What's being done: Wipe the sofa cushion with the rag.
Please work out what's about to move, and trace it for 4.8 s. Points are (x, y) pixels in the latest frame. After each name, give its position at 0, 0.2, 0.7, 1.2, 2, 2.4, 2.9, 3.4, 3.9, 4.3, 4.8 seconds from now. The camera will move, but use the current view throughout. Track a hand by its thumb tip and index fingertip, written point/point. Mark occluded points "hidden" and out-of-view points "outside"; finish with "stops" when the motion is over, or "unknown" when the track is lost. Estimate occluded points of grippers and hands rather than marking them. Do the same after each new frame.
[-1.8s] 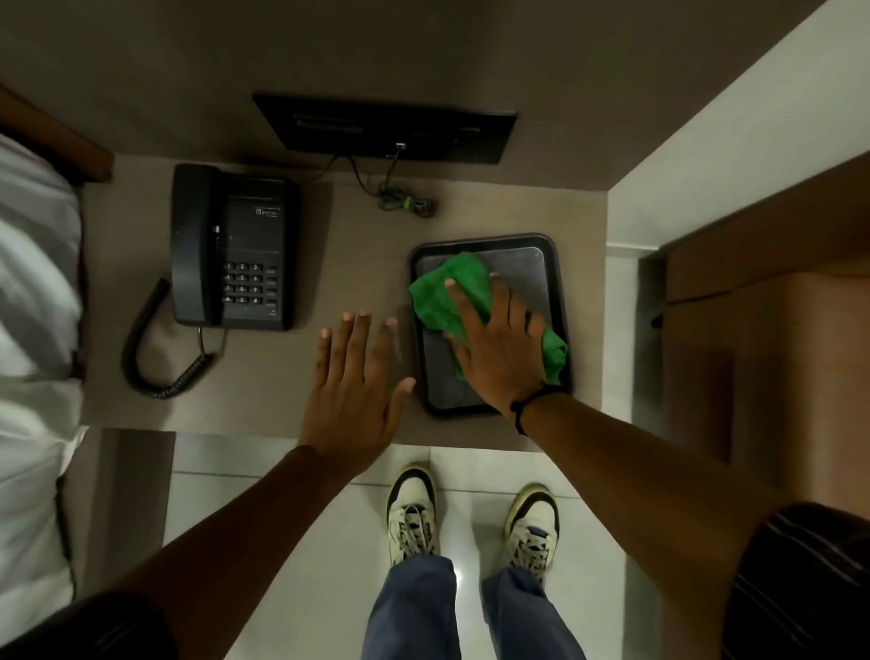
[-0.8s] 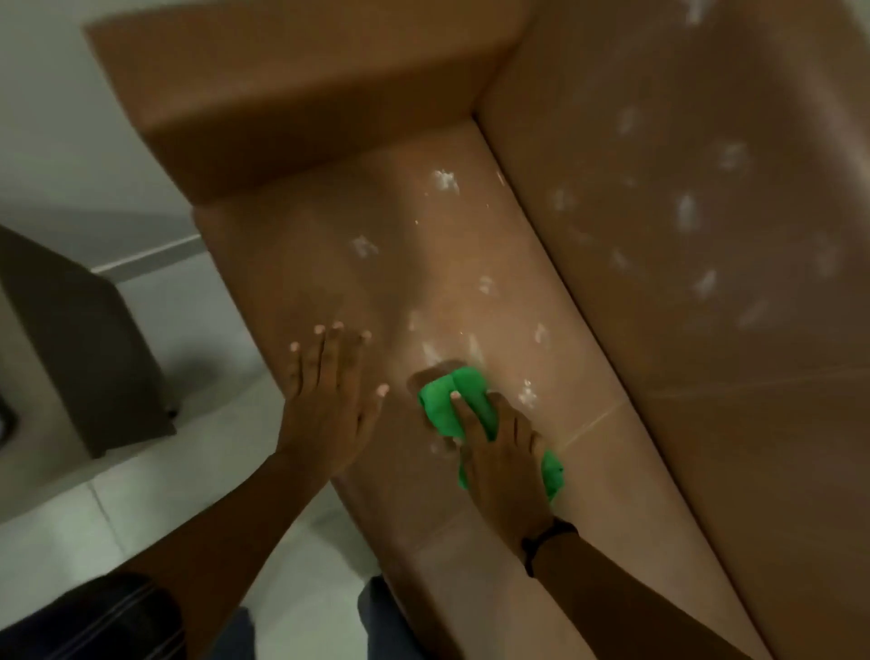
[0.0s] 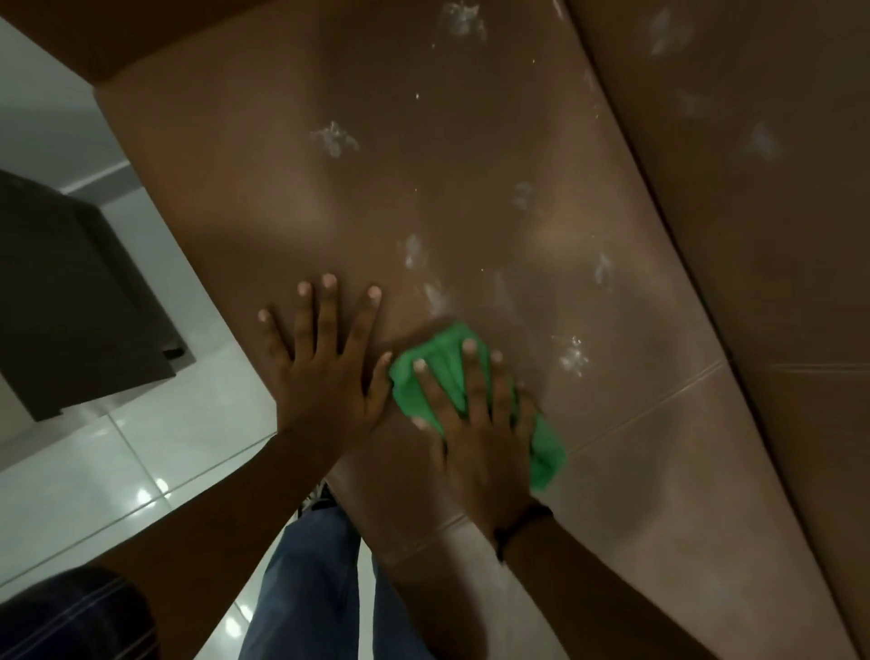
green rag: (474, 404) (475, 307) (504, 367) (530, 357) (550, 296) (546, 253) (463, 253) (482, 296) (505, 318) (440, 268) (399, 154)
left hand: (382, 351)/(359, 290) (377, 347)/(358, 288) (377, 351)/(357, 289) (375, 349)/(353, 288) (372, 353)/(354, 290) (375, 302)/(348, 237) (371, 303)/(340, 237) (368, 310)/(338, 240) (350, 295)/(306, 231) (315, 228)/(268, 152) (313, 228)/(264, 148)
right hand: (418, 418)/(430, 359) (428, 312)/(447, 259) (456, 373)/(488, 327) (478, 355)/(505, 306) (499, 294)/(520, 246) (500, 245)/(522, 198) (428, 274)/(437, 221) (434, 307)/(444, 253) (456, 297)/(487, 251) (399, 253)/(431, 206) (351, 139)/(384, 98)

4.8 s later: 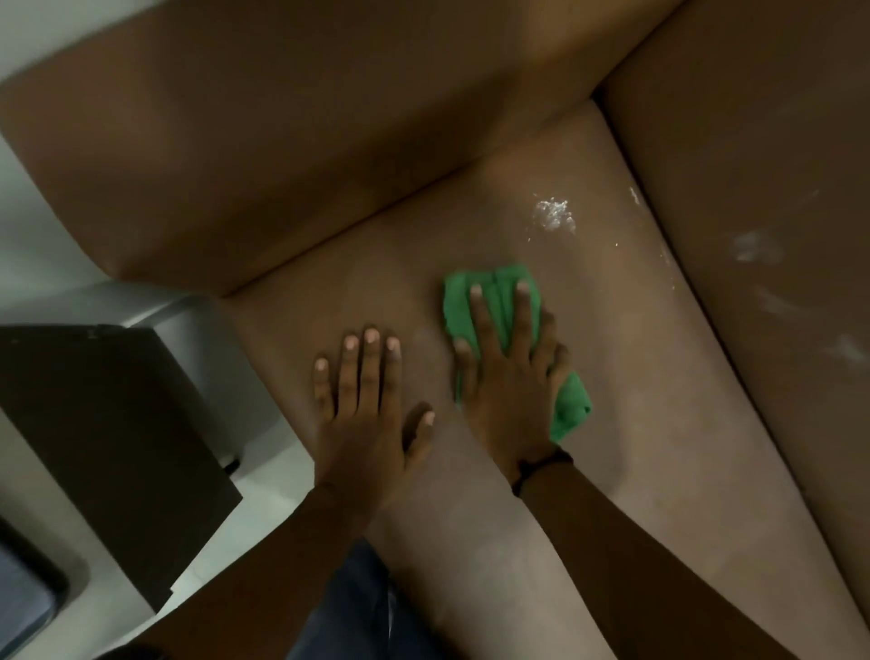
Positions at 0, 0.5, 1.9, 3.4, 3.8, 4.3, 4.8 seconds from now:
green rag: (511, 350) (481, 336) (644, 258) (584, 224) (589, 242) (607, 257) (596, 396)
left hand: (420, 404)/(378, 341) (409, 406)/(367, 344) (502, 284)/(487, 209) (509, 294)/(463, 209) (511, 294)/(471, 212) (509, 297)/(490, 215) (507, 297)/(495, 222)
right hand: (467, 338)/(489, 292) (423, 352)/(434, 300) (607, 263)/(617, 220) (532, 216)/(543, 173) (539, 228)/(555, 185) (555, 268)/(565, 221) (542, 408)/(544, 358)

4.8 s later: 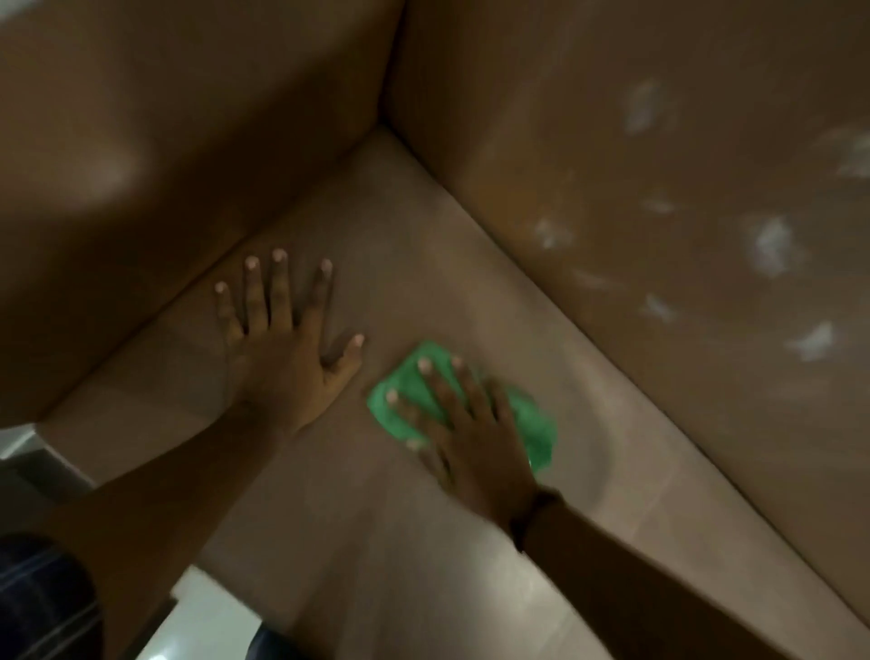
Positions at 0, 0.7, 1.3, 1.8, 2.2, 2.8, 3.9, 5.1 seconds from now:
green rag: (459, 410) (578, 352) (584, 229) (667, 315) (699, 334) (810, 346) outside (706, 136)
left hand: (352, 335)/(316, 266) (451, 325)/(430, 264) (486, 306)/(461, 245) (487, 309)/(464, 246) (490, 315)/(463, 251) (525, 349)/(502, 292) (524, 353)/(497, 295) (513, 350)/(491, 293)
right hand: (412, 436)/(399, 387) (551, 344)/(528, 310) (553, 280)/(513, 242) (630, 347)/(581, 320) (657, 375)/(608, 346) (731, 369)/(698, 312) (781, 319)/(745, 255) (652, 217)/(591, 174)

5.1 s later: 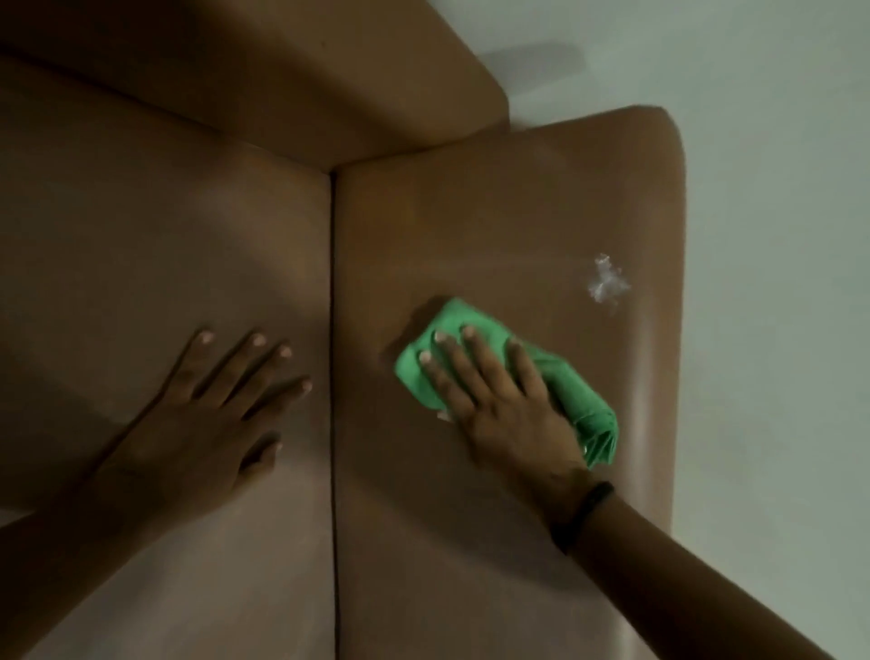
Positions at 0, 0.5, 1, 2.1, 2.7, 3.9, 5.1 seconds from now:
green rag: (508, 378) (545, 363) (574, 257) (443, 279) (426, 430) (302, 443) (306, 400)
left hand: (273, 433)/(298, 368) (274, 433)/(295, 371) (273, 434)/(295, 371) (269, 435)/(296, 368) (273, 434)/(299, 369) (220, 358)/(252, 282) (201, 363)/(216, 265)
right hand: (453, 402)/(444, 345) (483, 382)/(476, 323) (490, 287)/(488, 226) (380, 300)/(373, 245) (384, 465)/(361, 415) (259, 404)/(287, 363) (261, 384)/(290, 340)

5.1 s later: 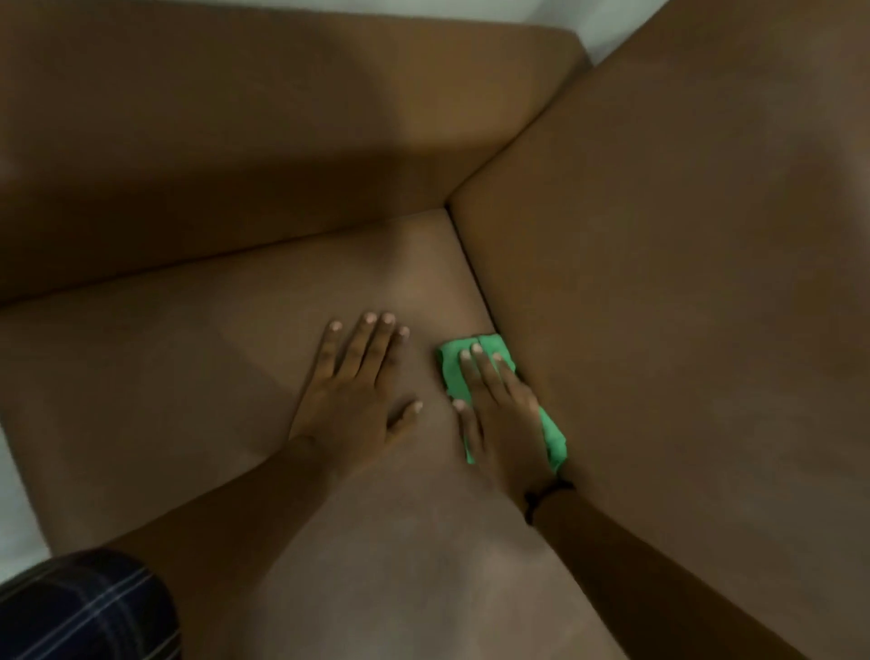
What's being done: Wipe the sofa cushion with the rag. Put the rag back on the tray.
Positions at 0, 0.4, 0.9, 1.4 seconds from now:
green rag: (500, 401) (422, 561) outside outside
left hand: (415, 397)/(396, 322) (335, 519)/(323, 438) unknown
right hand: (461, 399)/(468, 356) (378, 556)/(388, 498) outside outside

